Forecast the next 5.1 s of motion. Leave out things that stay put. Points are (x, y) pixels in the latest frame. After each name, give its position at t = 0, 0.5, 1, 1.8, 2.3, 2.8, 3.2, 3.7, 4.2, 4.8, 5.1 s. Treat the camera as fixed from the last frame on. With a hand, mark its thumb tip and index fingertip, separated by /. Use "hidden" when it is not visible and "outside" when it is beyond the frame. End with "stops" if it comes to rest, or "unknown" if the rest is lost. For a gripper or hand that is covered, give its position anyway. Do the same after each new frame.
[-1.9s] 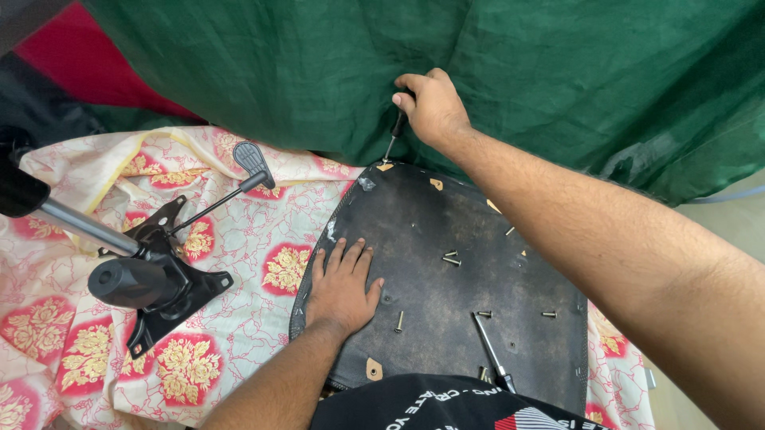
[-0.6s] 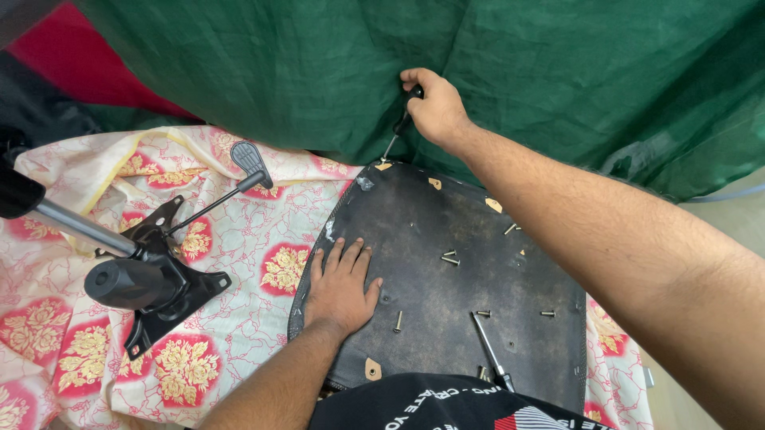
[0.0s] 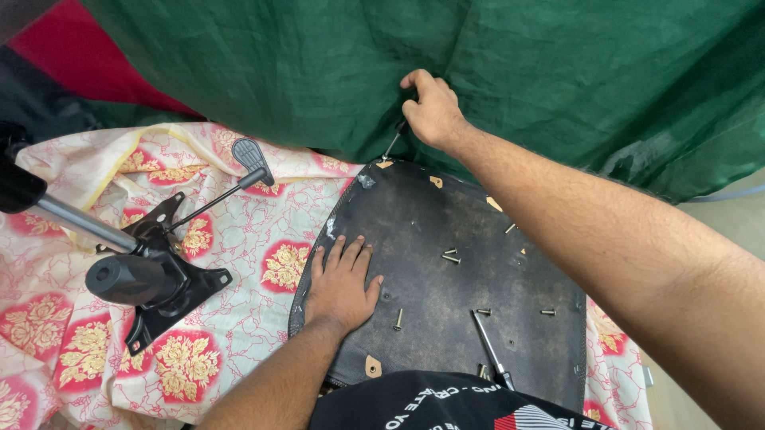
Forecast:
right hand: (406, 102)/(406, 83) (409, 103)/(407, 85) (415, 112)/(408, 89) (399, 97)/(403, 79) (395, 93)/(396, 80) (400, 94)/(407, 86) (400, 101)/(394, 75) (404, 95)/(402, 65) (410, 103)/(400, 85) (397, 99)/(407, 80) (399, 94)/(402, 78)

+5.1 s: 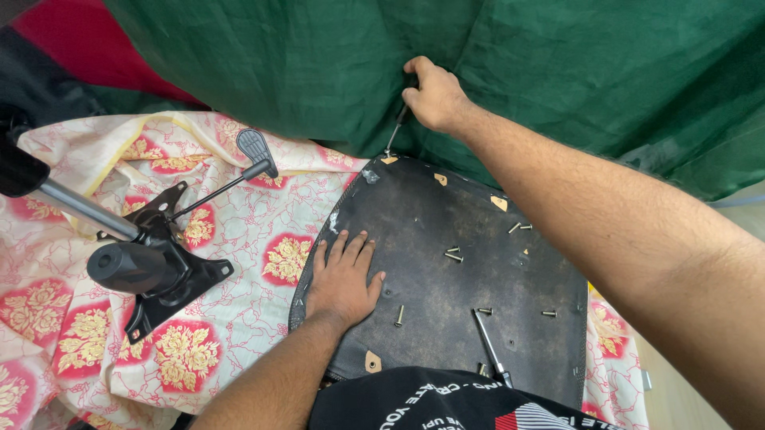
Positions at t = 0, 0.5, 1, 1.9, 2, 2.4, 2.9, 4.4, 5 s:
black-handled screwdriver: (403, 113) (400, 195) (401, 191) (393, 222) (391, 223) (417, 229) (558, 288) (530, 201) (489, 249)
bunch of metal screws: (453, 253) (453, 253) (453, 253) (453, 253) (453, 253) (453, 253) (453, 253) hidden (462, 230)
left hand: (380, 274)/(368, 241) (380, 275)/(369, 240) (369, 259)/(358, 231) (333, 149)/(346, 142) (332, 150)/(343, 146) (340, 151)/(336, 150) (408, 273)/(404, 260) (463, 252)/(470, 220) (467, 259)/(454, 203)
right hand: (407, 89)/(410, 72) (397, 158)/(407, 144) (410, 212)/(413, 189) (408, 242)/(404, 216) (408, 244)/(404, 217) (429, 252)/(429, 226) (551, 309)/(567, 290) (525, 219)/(531, 204) (504, 266)/(499, 241)

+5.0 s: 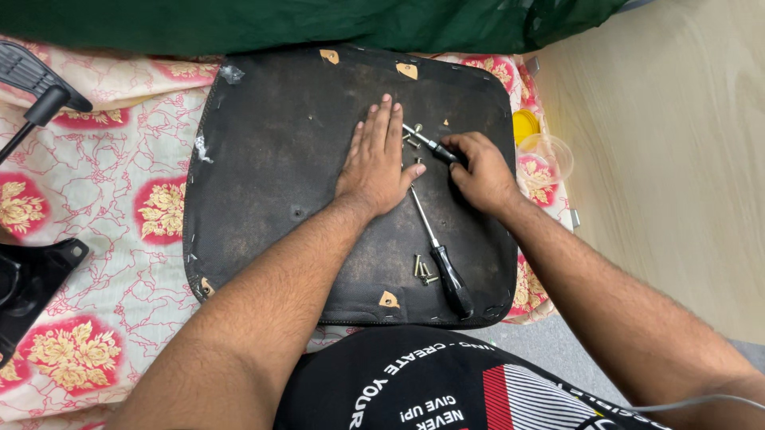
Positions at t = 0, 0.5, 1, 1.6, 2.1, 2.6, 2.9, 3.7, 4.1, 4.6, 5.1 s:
black-handled screwdriver: (438, 149) (400, 121) (327, 138) (337, 149) (337, 149) (337, 149) (337, 149) (328, 147) (339, 143) (354, 165) (356, 173)
black-handled screwdriver: (436, 247) (436, 247) (436, 247) (436, 247) (436, 247) (436, 247) (436, 247) (436, 247) (436, 247) (459, 237) (427, 175)
bunch of metal screws: (412, 137) (404, 155) (391, 152) (399, 149) (502, 133) (533, 159) (526, 160) stops
metal screw: (417, 161) (417, 161) (417, 161) (417, 161) (417, 161) (417, 161) (417, 161) (404, 183) (530, 141) hidden hidden
left hand: (420, 167)/(395, 105) (398, 106)/(342, 64) (333, 135)/(318, 82) (375, 156)/(387, 127) (397, 159)/(396, 154) (403, 163)/(408, 154) (380, 172)/(394, 158) (366, 204)/(367, 178) (349, 203)/(355, 187) (355, 221)/(355, 204) (376, 243)/(353, 204)
right hand: (458, 166)/(448, 139) (424, 148)/(415, 118) (382, 177)/(399, 126) (395, 156)/(393, 143) (489, 140)/(490, 131) (530, 164)/(533, 156) (550, 143)/(546, 135) (405, 182)/(408, 173) (528, 131)/(537, 129) (439, 271)/(461, 230) (420, 202)/(432, 168)

